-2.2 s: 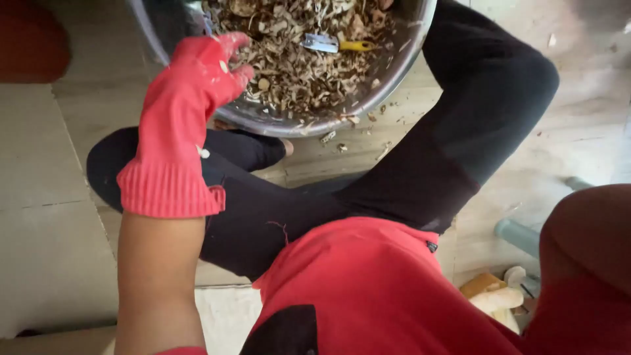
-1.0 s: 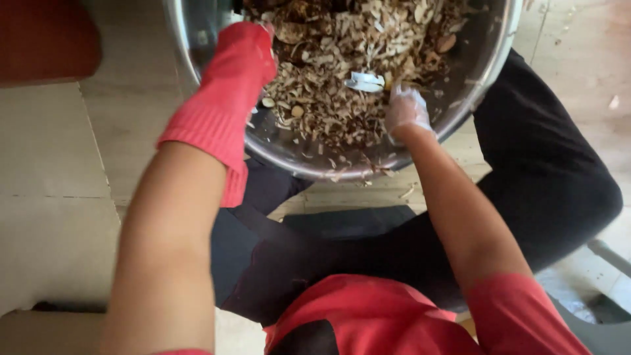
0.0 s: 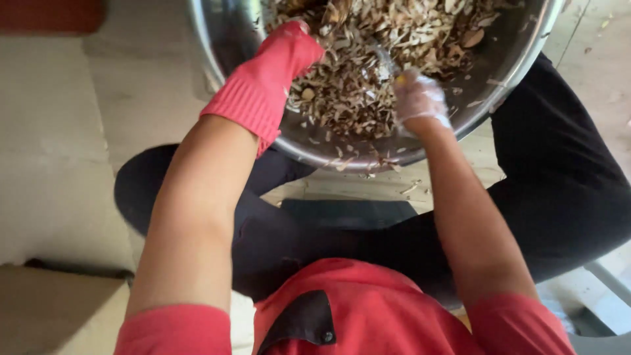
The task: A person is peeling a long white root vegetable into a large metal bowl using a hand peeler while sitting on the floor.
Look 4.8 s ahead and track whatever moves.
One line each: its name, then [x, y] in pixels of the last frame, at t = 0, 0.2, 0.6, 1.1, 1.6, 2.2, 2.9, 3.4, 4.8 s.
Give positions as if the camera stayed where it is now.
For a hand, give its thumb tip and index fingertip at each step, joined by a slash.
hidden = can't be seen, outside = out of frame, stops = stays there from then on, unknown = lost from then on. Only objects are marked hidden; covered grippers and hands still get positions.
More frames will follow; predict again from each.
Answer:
yellow-handled peeler: [395, 72] [406, 67] [448, 47] [395, 62] [365, 43] [381, 54] [350, 94] [325, 96] [362, 102]
long brown-skinned root vegetable: [325, 18] [335, 45] [388, 52] [351, 62] [352, 57] [365, 62] [320, 49] [315, 62] [333, 74]
left hand: [317, 46]/[312, 40] [341, 51]/[347, 47] [359, 109]/[378, 57] [346, 87]/[354, 53] [353, 85]/[345, 59] [352, 90]/[346, 56] [319, 25]/[312, 22] [314, 49]/[320, 59] [323, 47]/[342, 44]
right hand: [402, 86]/[404, 83] [421, 59]/[418, 58] [424, 54]/[430, 45] [408, 58]/[408, 56] [382, 68]/[391, 62] [392, 64]/[407, 70] [378, 88]/[381, 83] [360, 88]/[366, 85] [378, 92]/[382, 97]

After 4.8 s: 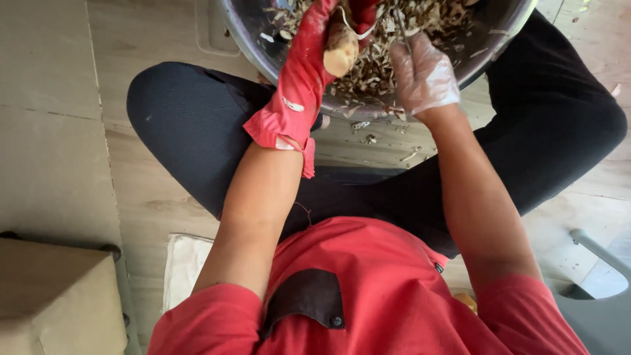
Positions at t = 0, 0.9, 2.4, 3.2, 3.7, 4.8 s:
yellow-handled peeler: [406, 41] [382, 67] [417, 13] [387, 13] [364, 44] hidden
long brown-skinned root vegetable: [345, 28] [351, 26] [363, 26] [351, 43] [355, 30] [353, 34]
left hand: outside outside/[364, 13] [362, 20]/[380, 19] [353, 67]/[358, 50] [350, 60]/[352, 50] [346, 63]/[351, 30]
right hand: [395, 49]/[398, 56] [388, 75]/[400, 64] [412, 29]/[419, 5] [398, 36]/[389, 28] [397, 41]/[389, 41] [417, 17]/[414, 26]

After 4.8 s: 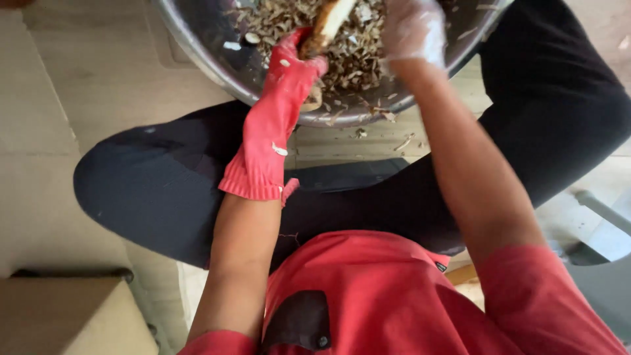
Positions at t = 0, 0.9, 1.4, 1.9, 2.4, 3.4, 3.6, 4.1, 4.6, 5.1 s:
yellow-handled peeler: hidden [370, 3] [352, 26] [337, 45] hidden hidden hidden hidden hidden hidden
left hand: [317, 71]/[320, 32] [320, 69]/[310, 31] [318, 73]/[314, 31] [316, 68]/[303, 22] [314, 71]/[302, 22] [325, 77]/[316, 42] [328, 81]/[322, 36] [324, 84]/[324, 32] [314, 77]/[312, 27] [329, 71]/[322, 29]
right hand: [391, 7]/[390, 15] [367, 15]/[375, 15] [398, 14]/[389, 9] [369, 31]/[361, 34] [384, 5]/[385, 6] [384, 21]/[382, 31] [378, 17]/[377, 27] [378, 5]/[384, 15] outside/[388, 4] [394, 3]/[392, 20]

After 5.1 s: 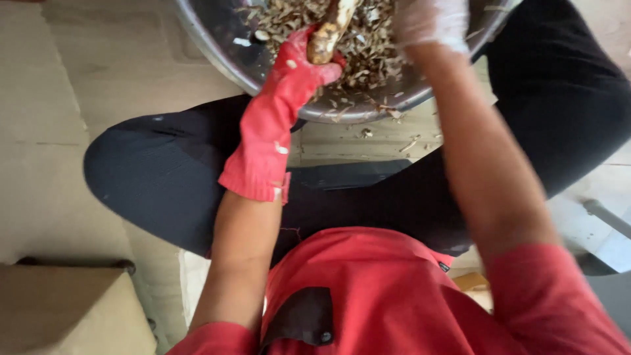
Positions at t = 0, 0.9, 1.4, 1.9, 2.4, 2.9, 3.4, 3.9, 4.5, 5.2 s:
long brown-skinned root vegetable: [328, 35] [301, 24] [278, 18] [272, 25] [268, 33] [270, 37] [279, 32] [276, 27] [306, 11] outside
left hand: [334, 70]/[328, 29] [320, 48]/[312, 25] [304, 33]/[298, 32] [295, 41]/[287, 38] [290, 36]/[275, 25] [290, 33]/[274, 20] [297, 30]/[288, 25] [297, 36]/[289, 26] [327, 44]/[313, 11] [357, 34]/[341, 1]
right hand: [400, 3]/[398, 20] [380, 28]/[382, 41] [385, 38]/[396, 25] unknown

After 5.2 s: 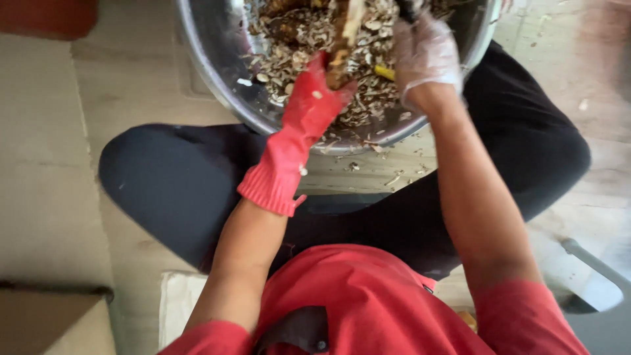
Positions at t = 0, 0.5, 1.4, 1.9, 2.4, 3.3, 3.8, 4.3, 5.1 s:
long brown-skinned root vegetable: [344, 44] [347, 53] [333, 49] [306, 43] [317, 51] [336, 62] [315, 53] [319, 62] [311, 62]
black peeler: [406, 10] [378, 23] [361, 26] [320, 80] [341, 60] [363, 26] [337, 80] [341, 67] [338, 71]
left hand: [355, 86]/[341, 59] [342, 99]/[329, 68] [327, 90]/[311, 63] [316, 77]/[300, 60] [334, 81]/[313, 45] [344, 118]/[339, 75] [337, 99]/[325, 65] [324, 95]/[310, 78] [324, 97]/[308, 69]
right hand: [394, 32]/[393, 25] [374, 56]/[401, 22] [353, 59]/[378, 14] [333, 100]/[351, 63] [348, 84]/[352, 53] [361, 42]/[368, 19] [343, 81]/[350, 60] [343, 78]/[340, 67] [336, 85]/[347, 66]

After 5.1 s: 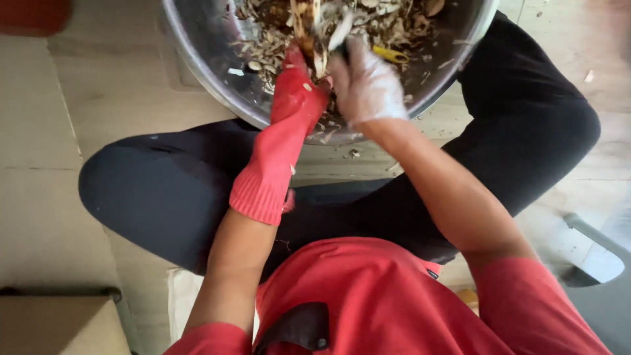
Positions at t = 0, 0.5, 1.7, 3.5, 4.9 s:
long brown-skinned root vegetable: [312, 37] [332, 38] [320, 30] [329, 24] [322, 24]
black peeler: [341, 47] hidden [368, 14] [362, 0] outside
left hand: [326, 77]/[308, 45] [345, 93]/[320, 28] [332, 75]/[309, 22] [337, 71]/outside [338, 57]/[315, 4]
right hand: [338, 63]/[350, 41] [363, 11]/outside [353, 35]/[355, 2] [368, 33]/[362, 11] [361, 6]/outside

